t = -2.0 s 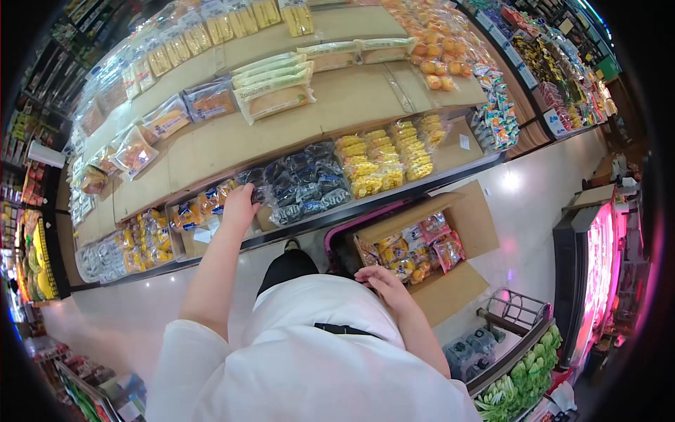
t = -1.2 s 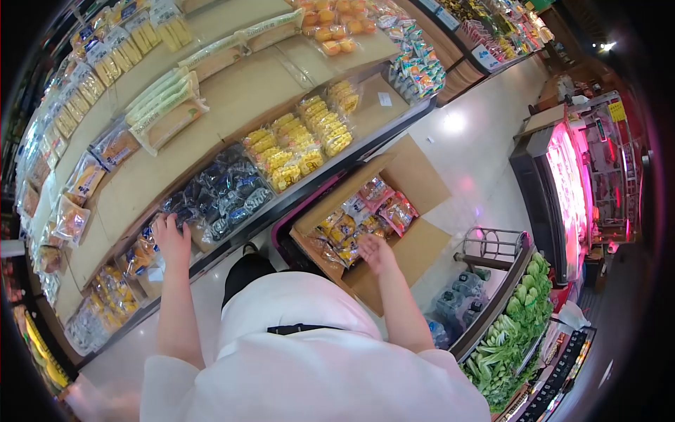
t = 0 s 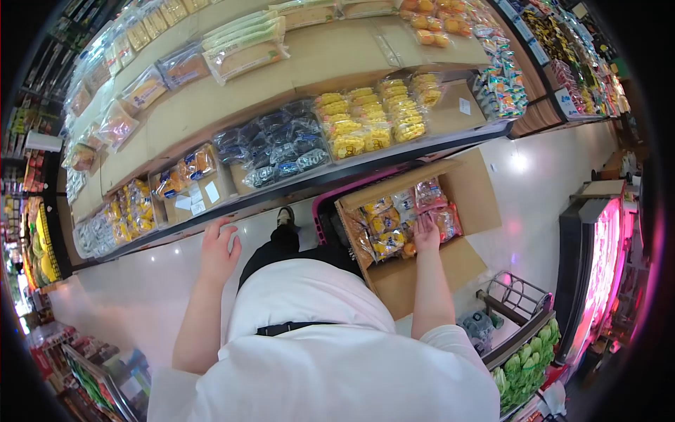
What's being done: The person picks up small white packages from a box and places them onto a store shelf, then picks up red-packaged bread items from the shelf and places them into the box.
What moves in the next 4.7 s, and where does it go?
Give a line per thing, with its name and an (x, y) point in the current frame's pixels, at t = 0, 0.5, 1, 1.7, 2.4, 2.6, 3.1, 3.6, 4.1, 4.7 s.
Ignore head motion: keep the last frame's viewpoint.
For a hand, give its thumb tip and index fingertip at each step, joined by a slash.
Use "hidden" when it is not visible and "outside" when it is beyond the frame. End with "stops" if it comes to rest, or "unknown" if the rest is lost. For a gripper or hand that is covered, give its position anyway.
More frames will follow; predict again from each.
small dark snack packet: (424, 219) (362, 224) (288, 249) (297, 257) (223, 176) (235, 169) (237, 162) stops
left hand: (236, 240)/(234, 231) (280, 255)/(284, 226) (281, 283)/(294, 228) (288, 261)/(294, 243) (220, 190)/(214, 169) (229, 183)/(228, 169) (241, 177)/(239, 162) (238, 174)/(234, 155) (241, 237)/(244, 226) (239, 262)/(240, 254)
right hand: (431, 221)/(426, 214) (384, 253)/(369, 239) (295, 300)/(274, 275) (298, 267)/(301, 243) (305, 260)/(299, 255) (314, 260)/(308, 255) (324, 256)/(318, 251) (358, 251)/(351, 247) (436, 234)/(434, 234) (451, 237)/(441, 232)

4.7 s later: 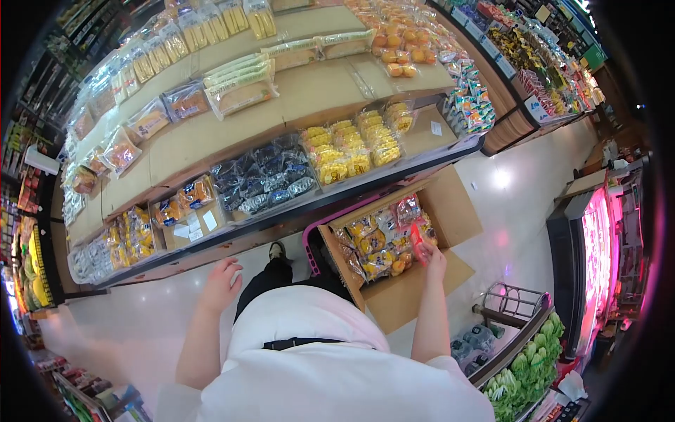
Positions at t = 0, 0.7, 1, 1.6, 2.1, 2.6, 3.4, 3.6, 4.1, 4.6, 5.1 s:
red-wrapped red bean bread: (421, 242) (296, 327) (219, 300) (154, 315) (141, 332) (174, 342) (317, 368) (368, 368) (389, 367) (438, 346) (506, 303)
left hand: (239, 278)/(240, 271) (274, 293)/(308, 277) (197, 288)/(212, 266) (149, 326)/(147, 306) (141, 339)/(144, 320) (174, 344)/(181, 326) (309, 368)/(312, 346) (358, 371)/(360, 353) (340, 341)/(345, 341) (378, 338)/(374, 321) (400, 319)/(392, 310)
right hand: (434, 246)/(425, 243) (356, 262)/(338, 315) (270, 266)/(247, 257) (162, 314)/(167, 296) (148, 340)/(152, 318) (178, 351)/(190, 331) (316, 378)/(324, 350) (366, 376)/(370, 350) (388, 374)/(394, 352) (436, 352)/(437, 331) (504, 308)/(501, 296)

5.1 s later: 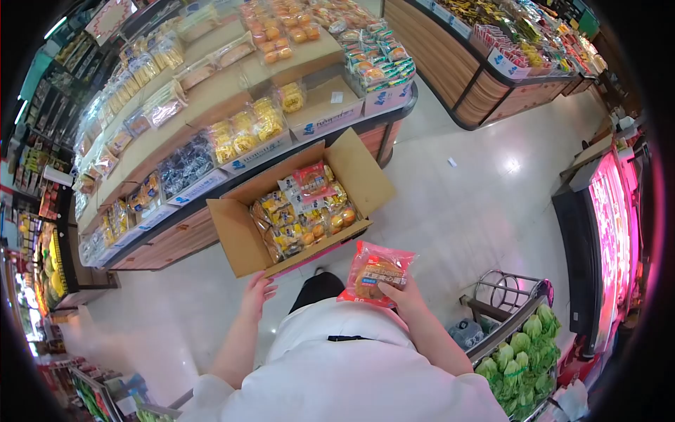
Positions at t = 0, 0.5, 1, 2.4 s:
red-wrapped red bean bread: (378, 275) (398, 209) (405, 180) (354, 162)
left hand: (265, 280)/(265, 272) (296, 209)/(300, 213) (306, 199)/(308, 200) (287, 155)/(311, 153)
right hand: (380, 283)/(384, 267) (400, 215)/(404, 202) (408, 185)/(412, 175) (363, 156)/(343, 155)

